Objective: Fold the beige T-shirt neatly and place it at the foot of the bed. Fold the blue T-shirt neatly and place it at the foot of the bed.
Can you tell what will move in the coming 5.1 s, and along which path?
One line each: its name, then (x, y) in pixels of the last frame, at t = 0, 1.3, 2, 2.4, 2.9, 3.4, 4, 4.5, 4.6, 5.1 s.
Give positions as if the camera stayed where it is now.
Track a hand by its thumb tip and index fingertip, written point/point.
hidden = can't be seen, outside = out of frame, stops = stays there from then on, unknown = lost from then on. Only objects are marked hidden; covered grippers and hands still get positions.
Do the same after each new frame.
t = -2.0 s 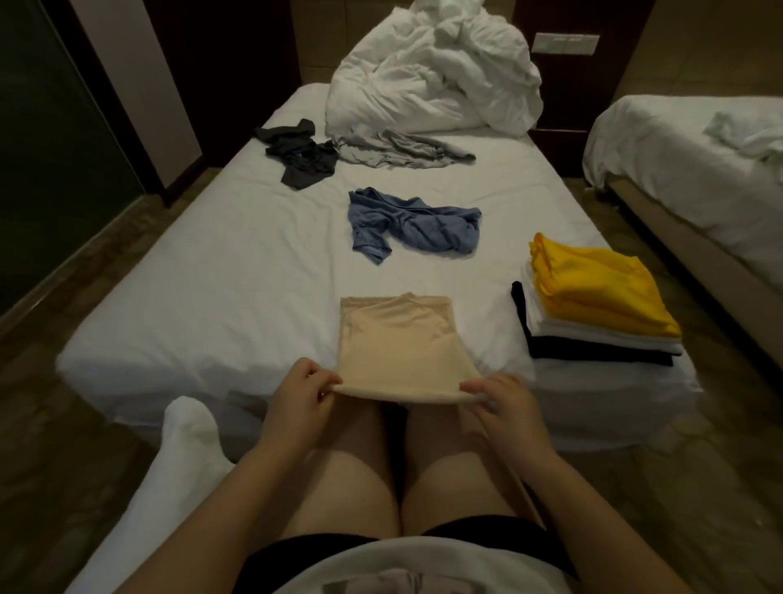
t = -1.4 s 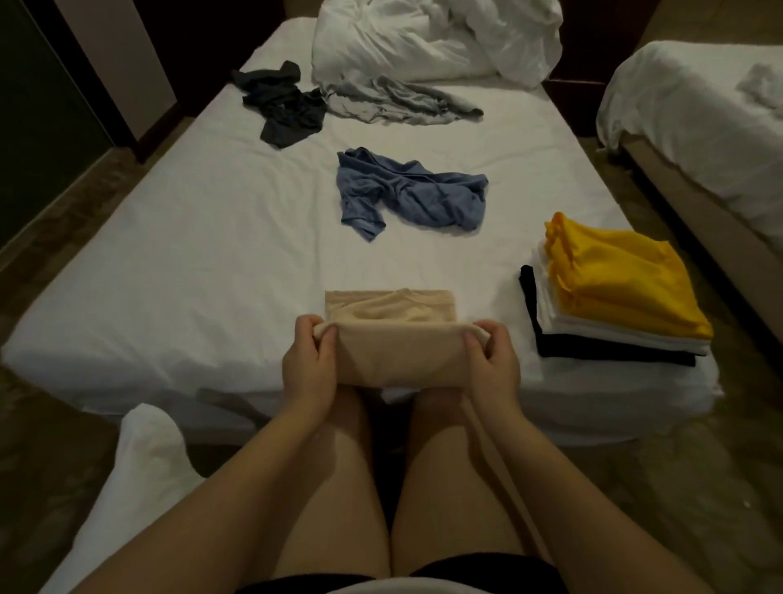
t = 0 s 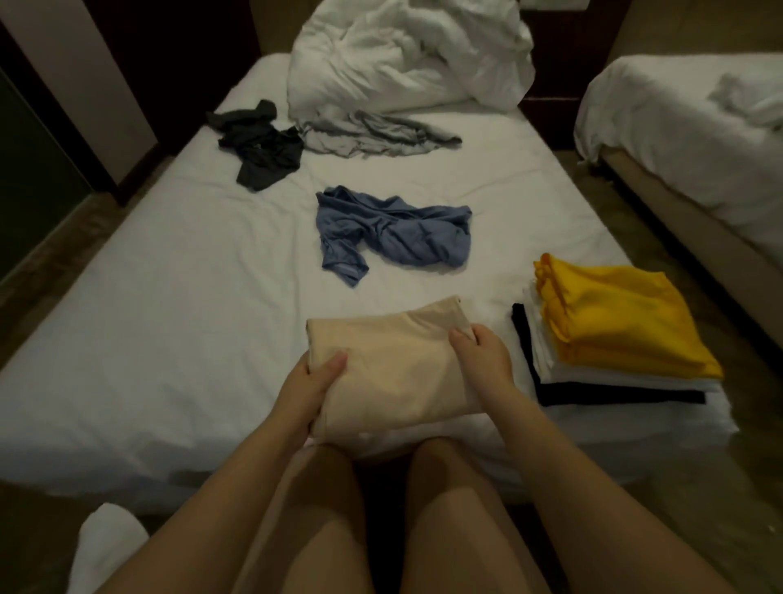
beige T-shirt: (394, 371) (605, 309) (637, 305) stops
blue T-shirt: (394, 230) (394, 230) (394, 230) (394, 230) (391, 228) (384, 262) (377, 323) (388, 326) (386, 328) (363, 334)
left hand: (343, 350)/(340, 343) (580, 281)/(544, 280) (446, 235)/(430, 226) (332, 255)/(320, 250) (336, 263)/(339, 260) (309, 307)/(312, 297) (315, 415)/(321, 405) (378, 420)/(345, 332) (354, 391)/(353, 347) (275, 323)/(286, 300)
right hand: (454, 329)/(452, 343) (683, 293)/(671, 308) (497, 222)/(501, 196) (396, 251)/(408, 233) (395, 259)/(399, 264) (414, 323)/(416, 329) (355, 373)/(349, 360) (353, 347)/(342, 340) (357, 347)/(343, 338) (313, 432)/(325, 386)

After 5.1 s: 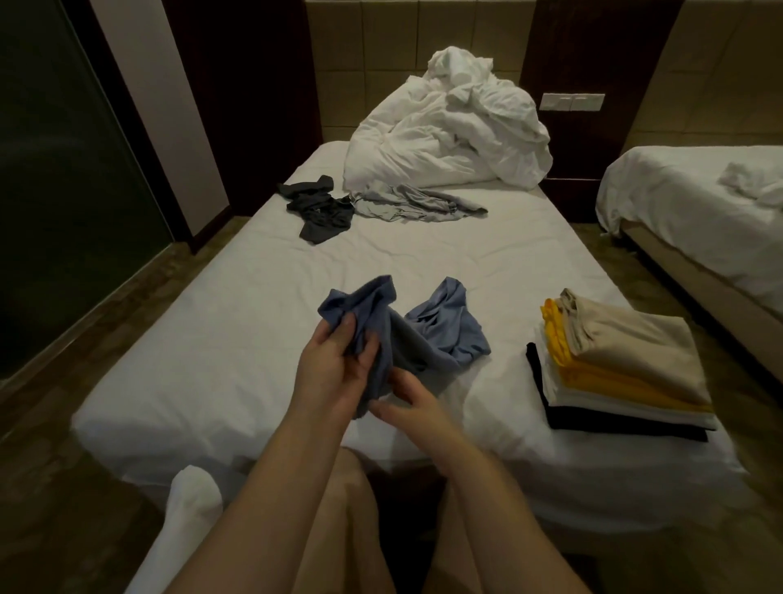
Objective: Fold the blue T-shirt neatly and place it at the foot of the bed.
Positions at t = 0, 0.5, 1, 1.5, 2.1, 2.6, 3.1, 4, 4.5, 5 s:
blue T-shirt: (404, 336) (395, 328) (430, 366) (419, 364) (414, 381) (415, 368) (406, 311) (419, 292) (423, 242) (419, 248)
left hand: (351, 314)/(360, 299) (318, 272)/(333, 259) (385, 292)/(391, 260) (430, 289)/(426, 298) (446, 335)/(447, 322) (434, 271)/(433, 284) (353, 181)/(370, 190) outside/(221, 63) outside outside
right hand: (364, 400)/(375, 369) (421, 343)/(413, 349) (458, 290)/(442, 313) (417, 352)/(420, 305) (443, 311)/(438, 324) (479, 371)/(481, 380) (522, 331)/(521, 346) (686, 29)/(693, 12) outside outside

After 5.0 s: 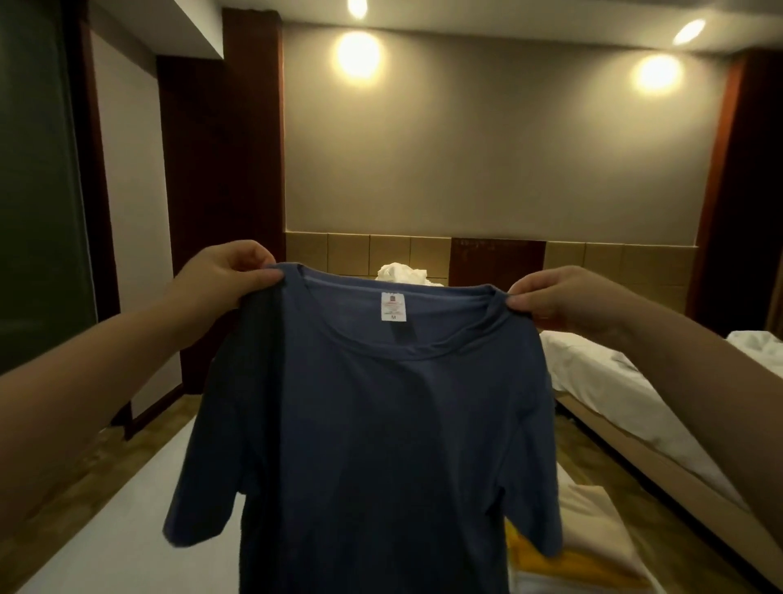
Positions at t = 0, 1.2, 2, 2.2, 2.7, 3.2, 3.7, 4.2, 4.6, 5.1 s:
blue T-shirt: (377, 441) (420, 456) (383, 456) (380, 495) (371, 544) (367, 566) (373, 583) (371, 535) (374, 444) (381, 384)
left hand: (281, 268)/(284, 274) (332, 333)/(333, 341) (336, 316)/(335, 323) (377, 385)/(379, 390) (366, 427)/(368, 430) (379, 421)/(367, 420) (361, 433)/(365, 412) (367, 417)/(396, 406) (353, 347)/(352, 316) (344, 314)/(350, 297)
right hand: (504, 303)/(498, 306) (531, 298)/(529, 305) (430, 303)/(427, 304) (374, 392)/(362, 401) (369, 429)/(359, 434) (372, 441)/(346, 435) (369, 447)/(353, 416) (375, 411)/(362, 412) (365, 301)/(365, 319) (381, 246)/(378, 262)

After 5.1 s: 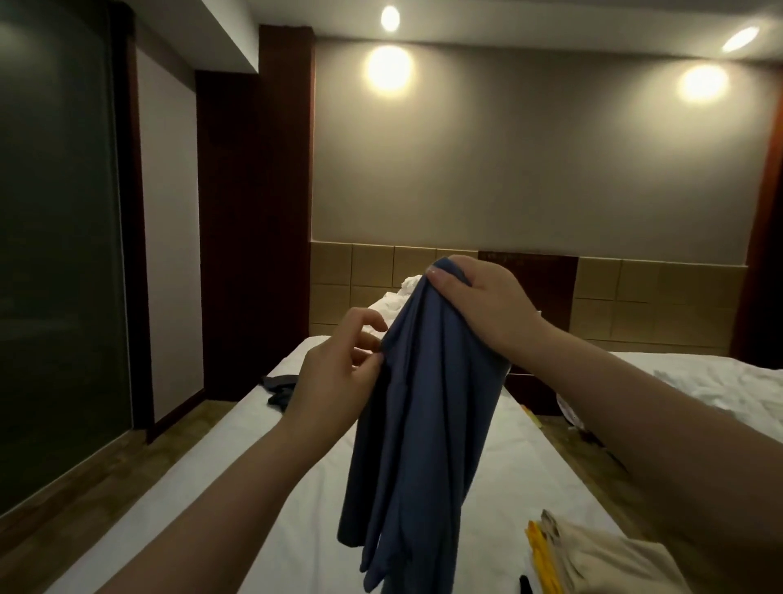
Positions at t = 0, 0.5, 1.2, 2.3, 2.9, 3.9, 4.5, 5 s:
blue T-shirt: (425, 429) (465, 464) (475, 487) (492, 498) (454, 491) (454, 447) (505, 473) (535, 456)
left hand: (383, 343)/(391, 324) (429, 403)/(419, 381) (441, 414)/(433, 411) (431, 446)/(439, 487) (365, 371)/(377, 410) (367, 301)/(377, 310) (391, 319)/(398, 334) (446, 458)/(450, 425)
right hand: (429, 266)/(423, 283) (427, 288)/(437, 318) (437, 332)/(445, 359) (455, 344)/(464, 367) (485, 320)/(478, 347) (518, 260)/(511, 264) (522, 343)/(517, 334) (498, 306)/(491, 315)

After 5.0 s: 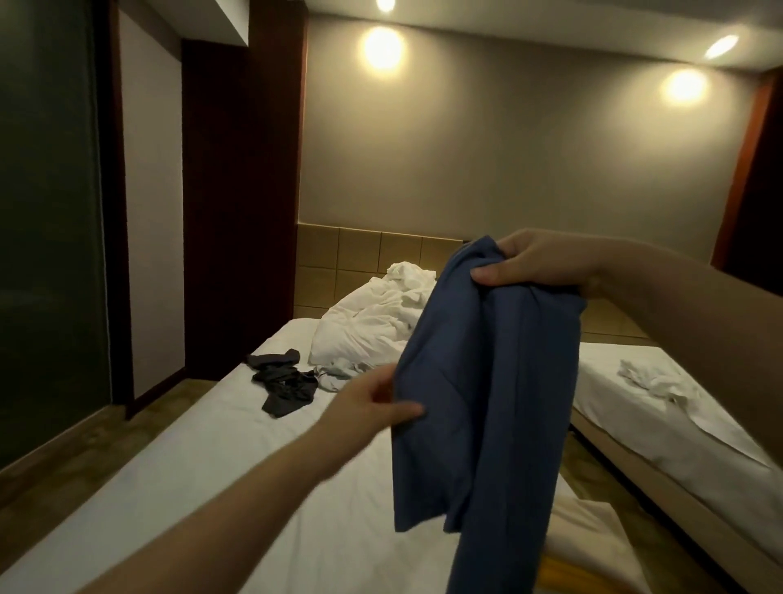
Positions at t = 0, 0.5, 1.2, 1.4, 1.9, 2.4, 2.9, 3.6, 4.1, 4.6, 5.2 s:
blue T-shirt: (495, 404) (493, 398) (442, 342) (438, 364) (453, 364) (436, 422) (422, 272) outside outside outside outside
left hand: (421, 408)/(426, 381) (382, 399)/(379, 411) (334, 253)/(326, 250) (322, 281)/(322, 281) (302, 248)/(312, 254) (328, 345)/(322, 347) (349, 237)/(353, 236) outside outside outside outside
right hand: (470, 277)/(466, 287) (494, 283)/(494, 285) (539, 198)/(543, 187) (496, 214)/(495, 195) (532, 215)/(539, 216) (453, 314)/(457, 310) (461, 224)/(465, 215) outside outside outside outside

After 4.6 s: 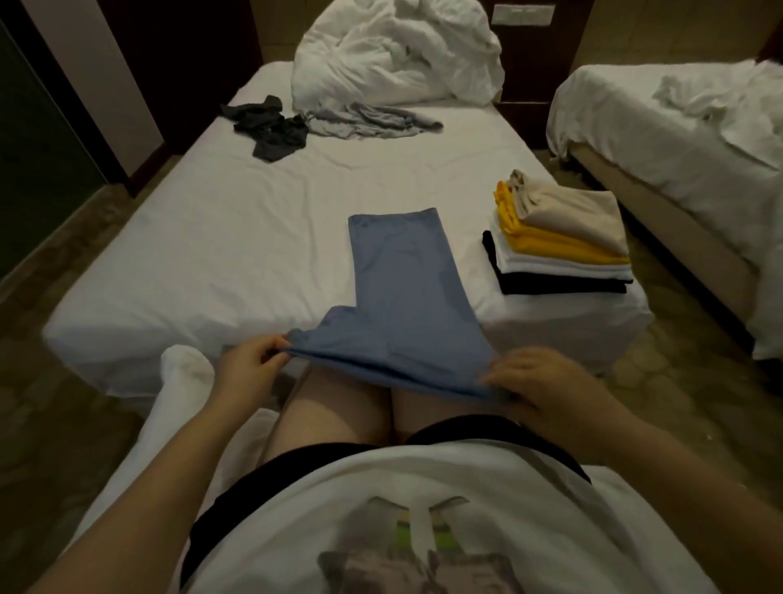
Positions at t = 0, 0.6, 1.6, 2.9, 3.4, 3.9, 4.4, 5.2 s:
blue T-shirt: (410, 312) (409, 321) (424, 311) (424, 316) (427, 309) (419, 300) (414, 279) (406, 276)
left hand: (286, 355)/(292, 357) (285, 371)/(293, 365) (413, 350)/(435, 325) (387, 441)/(428, 372) (391, 410)/(425, 374) (388, 379)/(417, 367) (369, 324)/(391, 335) (364, 246)/(373, 245)
right hand: (489, 403)/(483, 399) (481, 402)/(460, 415) (461, 369)/(449, 353) (506, 413)/(486, 375) (471, 434)/(452, 378) (468, 392)/(471, 404) (456, 323)/(480, 322) (409, 235)/(414, 238)

